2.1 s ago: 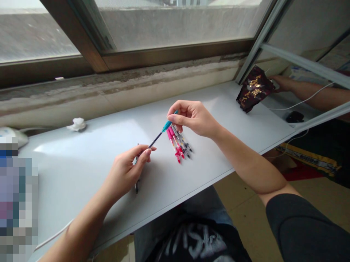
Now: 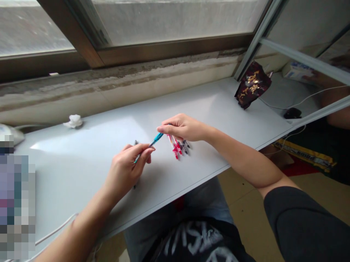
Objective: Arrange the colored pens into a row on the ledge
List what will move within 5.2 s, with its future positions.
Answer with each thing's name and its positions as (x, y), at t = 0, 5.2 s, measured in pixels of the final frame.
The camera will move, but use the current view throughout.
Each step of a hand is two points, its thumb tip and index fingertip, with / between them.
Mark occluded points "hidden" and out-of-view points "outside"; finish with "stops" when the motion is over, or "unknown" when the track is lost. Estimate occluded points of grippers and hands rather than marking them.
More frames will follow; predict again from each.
teal pen: (150, 145) (189, 132)
right hand: (152, 133)/(174, 137) (175, 125)/(188, 128)

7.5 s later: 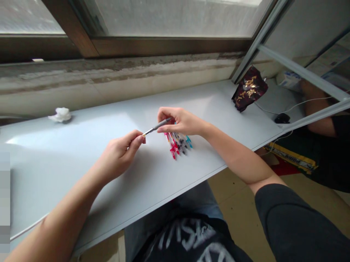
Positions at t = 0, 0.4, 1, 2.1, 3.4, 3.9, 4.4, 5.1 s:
gray pen: (150, 131) (150, 131) (152, 130) (153, 136) (152, 137) (163, 145) (159, 145) (164, 145)
left hand: (143, 140)/(143, 145) (144, 138)/(144, 143) (146, 139)/(147, 143) (150, 141)/(150, 145) (150, 142)/(151, 142) (171, 170)/(168, 168) (169, 169)/(165, 162) (172, 173)/(174, 152)
right hand: (153, 133)/(163, 128) (161, 131)/(161, 121) (162, 117)/(165, 110) (155, 118)/(174, 126) (156, 123)/(179, 130) (150, 127)/(172, 133) (160, 120)/(172, 128) (151, 148)/(168, 149)

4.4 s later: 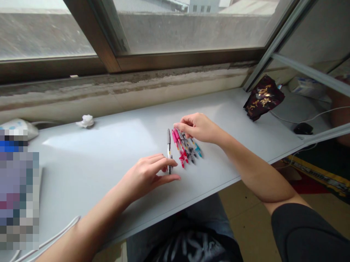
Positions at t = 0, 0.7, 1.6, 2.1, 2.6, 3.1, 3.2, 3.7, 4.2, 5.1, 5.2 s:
teal pen: (195, 145) (195, 145) (195, 145) (195, 145) (195, 145) (193, 141) (189, 143) (177, 146) (182, 140) (170, 136) (170, 139)
gray pen: (169, 151) (173, 152) (173, 150) (168, 147) (170, 147) (165, 148) (165, 147) (159, 149) (156, 151) (158, 157) (158, 157)
pink pen: (178, 149) (178, 149) (178, 149) (178, 149) (178, 149) (178, 149) (175, 149) (164, 151) (162, 153) (161, 156) (161, 156)
pink pen: (182, 146) (182, 146) (182, 146) (182, 146) (182, 146) (182, 146) (178, 145) (167, 147) (165, 150) stops
gray pen: (186, 146) (186, 146) (186, 146) (186, 146) (186, 146) (186, 146) (182, 146) (170, 148) (169, 151) stops
gray pen: (189, 143) (189, 143) (189, 143) (189, 143) (189, 143) (189, 143) (185, 143) (173, 145) stops
left hand: (179, 177)/(175, 169) (182, 181)/(184, 160) (180, 178)/(180, 169) (177, 173)/(177, 164) (178, 174)/(179, 169) (176, 165)/(174, 160) (175, 163)/(175, 156) (172, 159)/(174, 149) (171, 157)/(173, 154) (165, 150)/(162, 148) (164, 149)/(162, 143)
right hand: (172, 127)/(182, 135) (162, 154)/(178, 156) (158, 152)/(187, 151) (164, 132)/(184, 145) (164, 140)/(173, 148) (188, 138)/(199, 142) (183, 140)/(193, 144) (174, 146)/(180, 148) (178, 145)/(182, 143) (170, 126)/(191, 137) (172, 128)/(190, 137)

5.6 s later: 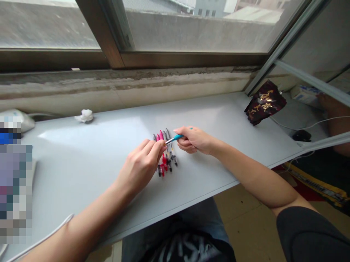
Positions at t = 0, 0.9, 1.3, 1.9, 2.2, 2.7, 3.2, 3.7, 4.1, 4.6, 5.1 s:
teal pen: (169, 141) (165, 142) (164, 140) (170, 135) (165, 140) (167, 147) (169, 147) (163, 143) (162, 143) (177, 144) (176, 150)
left hand: (165, 150)/(165, 148) (160, 146)/(159, 152) (160, 146)/(159, 151) (162, 148)/(162, 151) (162, 147)/(163, 148) (162, 150)/(163, 155) (163, 150)/(163, 152) (159, 144)/(160, 147) (158, 144)/(159, 145) (175, 169)/(181, 160) (179, 178)/(179, 172)
right hand: (171, 130)/(191, 140) (174, 139)/(178, 137) (174, 133)/(178, 136) (183, 116)/(184, 116) (174, 134)/(173, 131) (173, 140)/(178, 142) (173, 134)/(179, 143) (172, 138)/(183, 143) (171, 139)/(185, 147) (173, 126)/(187, 137) (169, 136)/(185, 142)

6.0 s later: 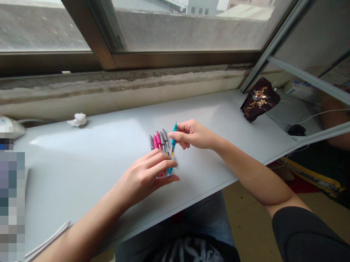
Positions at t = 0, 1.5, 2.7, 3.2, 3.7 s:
teal pen: (173, 149) (184, 143) (195, 147) stops
gray pen: (168, 147) (168, 147) (174, 140) (167, 142) (167, 142)
left hand: (177, 177)/(177, 168) (175, 171)/(176, 149) (161, 149)/(163, 144) (157, 146)/(154, 132) (156, 147)/(155, 147)
right hand: (164, 139)/(181, 145) (175, 126)/(186, 134) (178, 149)/(171, 144) (174, 146)/(175, 142) (168, 139)/(175, 148)

